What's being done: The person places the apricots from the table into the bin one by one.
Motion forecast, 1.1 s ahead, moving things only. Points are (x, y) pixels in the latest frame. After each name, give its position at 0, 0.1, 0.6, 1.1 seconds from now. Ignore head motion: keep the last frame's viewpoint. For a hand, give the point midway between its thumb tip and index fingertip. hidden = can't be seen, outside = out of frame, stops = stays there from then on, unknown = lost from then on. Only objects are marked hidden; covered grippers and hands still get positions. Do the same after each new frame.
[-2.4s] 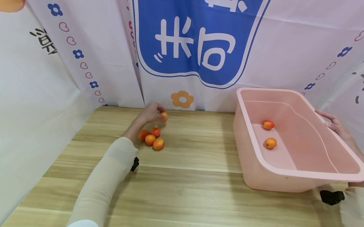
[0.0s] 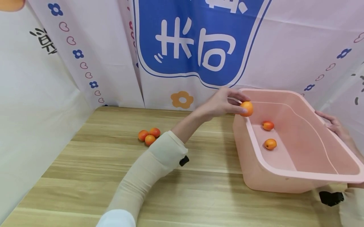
orange apricot: (246, 108) (250, 109) (270, 110) (285, 117)
left hand: (243, 106) (247, 107) (266, 108) (282, 116)

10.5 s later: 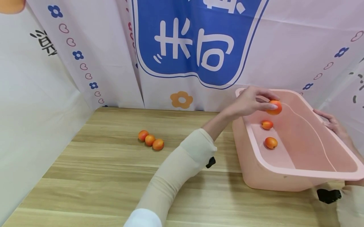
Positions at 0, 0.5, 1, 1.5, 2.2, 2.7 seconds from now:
red-orange apricot: (274, 107) (287, 111) (286, 118) (282, 122) (272, 127) hidden
left hand: (272, 104) (287, 109) (287, 115) (282, 120) (275, 126) (271, 128)

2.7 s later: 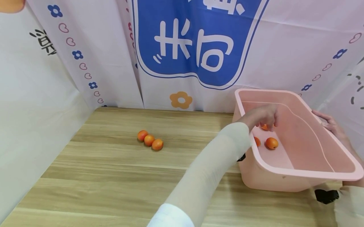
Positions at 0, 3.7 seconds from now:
left hand: (270, 128) (140, 129)

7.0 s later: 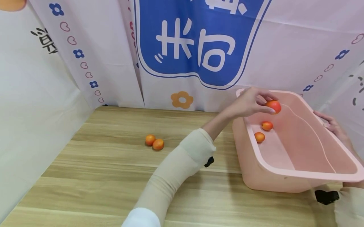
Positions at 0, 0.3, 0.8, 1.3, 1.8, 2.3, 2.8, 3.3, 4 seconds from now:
red-orange apricot: (274, 107) (283, 112) (288, 116) (289, 119) (291, 122) (286, 129) (277, 134) (290, 160) (290, 160)
left hand: (271, 106) (280, 111) (287, 115) (288, 118) (291, 122) (287, 128) (279, 133) (277, 136) (274, 128)

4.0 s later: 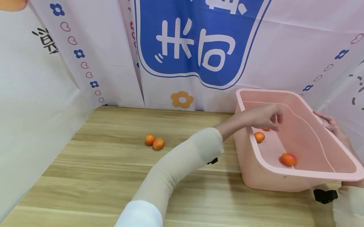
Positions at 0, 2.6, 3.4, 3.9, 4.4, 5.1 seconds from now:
orange apricot: (150, 140) (151, 140) (151, 134) (172, 125) (195, 115) (227, 107)
left hand: (274, 127) (148, 139) (149, 135) (168, 126) (192, 115) (224, 106)

